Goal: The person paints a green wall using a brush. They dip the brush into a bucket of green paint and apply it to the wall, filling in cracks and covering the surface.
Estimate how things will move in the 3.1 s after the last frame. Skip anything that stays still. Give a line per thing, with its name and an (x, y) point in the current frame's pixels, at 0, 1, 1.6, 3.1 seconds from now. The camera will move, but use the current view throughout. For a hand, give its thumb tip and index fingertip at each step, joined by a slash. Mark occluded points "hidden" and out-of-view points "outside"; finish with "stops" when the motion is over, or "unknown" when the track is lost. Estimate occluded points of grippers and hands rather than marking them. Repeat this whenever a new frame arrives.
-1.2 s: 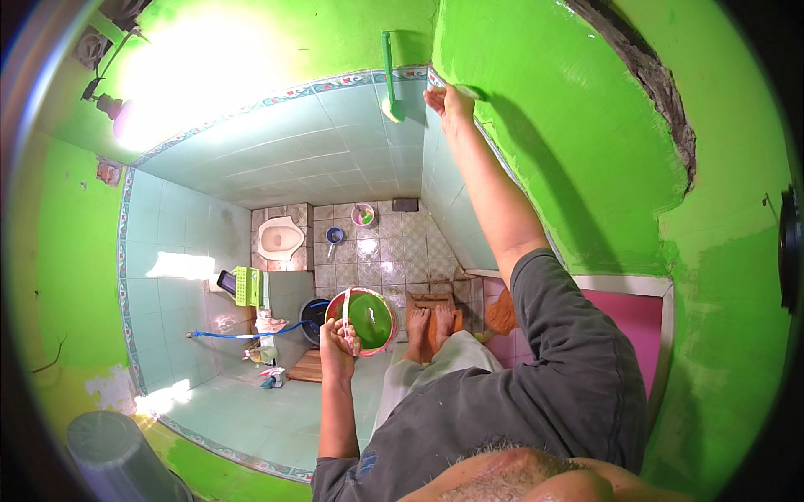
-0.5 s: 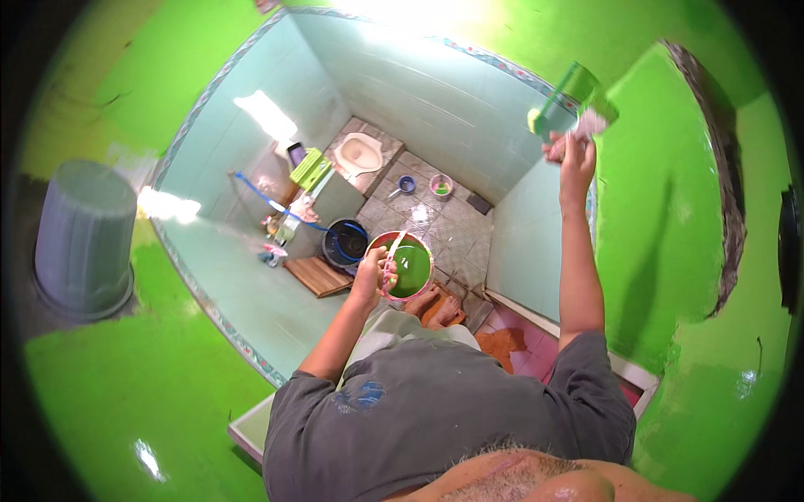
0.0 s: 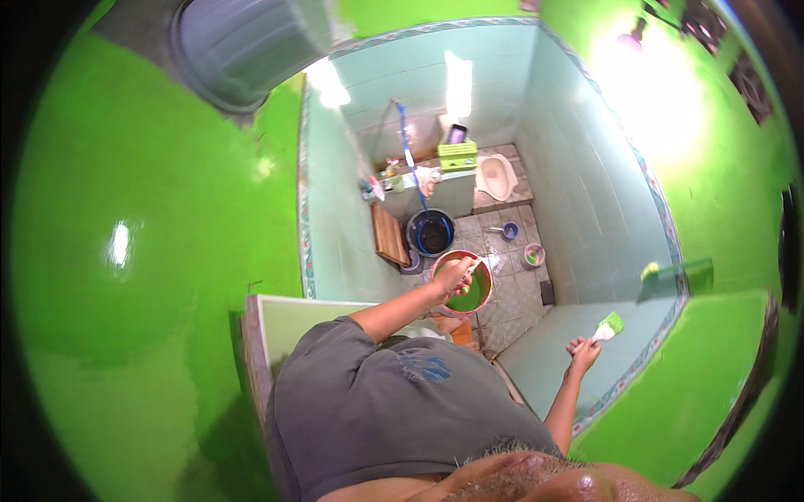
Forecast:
red bucket of green paint: (462, 282) (424, 278) (407, 276) (355, 296)
white-handled paintbrush: (604, 331) (563, 298) (524, 256) (373, 287)
left hand: (473, 261)/(472, 273) (428, 249)/(430, 265) (406, 246)/(417, 263) (322, 273)/(347, 273)
right hand: (592, 337)/(590, 338) (565, 311)/(562, 312) (535, 267)/(533, 268) (387, 278)/(382, 274)

